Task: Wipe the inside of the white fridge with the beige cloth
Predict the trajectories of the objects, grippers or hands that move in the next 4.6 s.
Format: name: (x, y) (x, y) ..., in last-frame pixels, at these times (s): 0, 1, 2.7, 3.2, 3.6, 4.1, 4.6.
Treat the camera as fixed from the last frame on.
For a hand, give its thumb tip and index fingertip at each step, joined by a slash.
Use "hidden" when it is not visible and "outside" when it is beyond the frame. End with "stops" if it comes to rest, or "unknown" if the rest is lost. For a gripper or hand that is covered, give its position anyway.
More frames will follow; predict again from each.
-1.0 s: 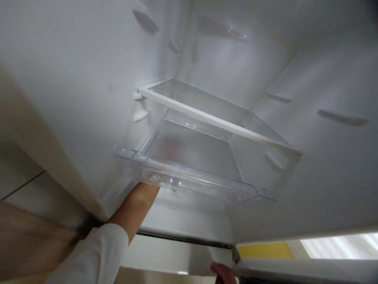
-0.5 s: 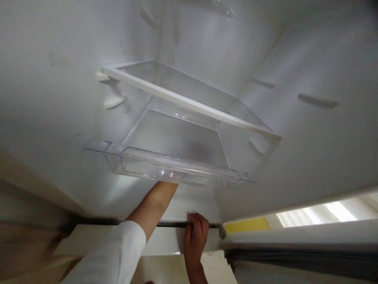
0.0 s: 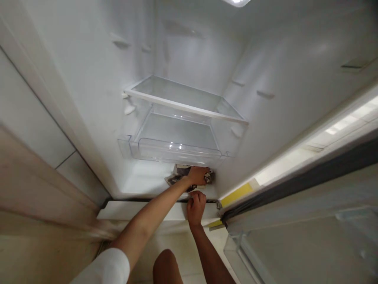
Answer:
beige patterned cloth: (188, 175) (146, 182) hidden hidden (208, 180) (199, 185) (162, 188)
left hand: (208, 181)/(208, 174) (149, 181)/(148, 163) unknown
right hand: (193, 200)/(189, 195) (192, 199)/(188, 202) (190, 205)/(185, 201) (189, 205)/(184, 201) (185, 199)/(184, 193) (205, 206)/(204, 201) (163, 211)/(170, 176)

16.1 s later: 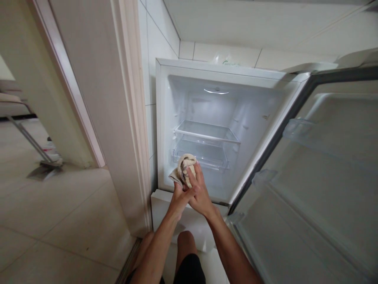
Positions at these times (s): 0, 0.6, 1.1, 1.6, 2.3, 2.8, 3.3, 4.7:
beige patterned cloth: (185, 170) (178, 140) (193, 148) (186, 137) (213, 145) (214, 160) (195, 153) (185, 131)
left hand: (196, 185)/(184, 167) (181, 148)/(169, 139) (191, 149)/(189, 142) (195, 139)/(193, 137) (219, 148)/(217, 145) (212, 159)/(220, 157) (194, 155)/(197, 156) (191, 134)/(189, 129)
right hand: (185, 188)/(185, 168) (208, 179)/(211, 168) (208, 168)/(211, 166) (206, 168)/(210, 165) (205, 169)/(210, 165) (203, 168)/(210, 165) (203, 167)/(212, 165) (204, 172)/(212, 165)

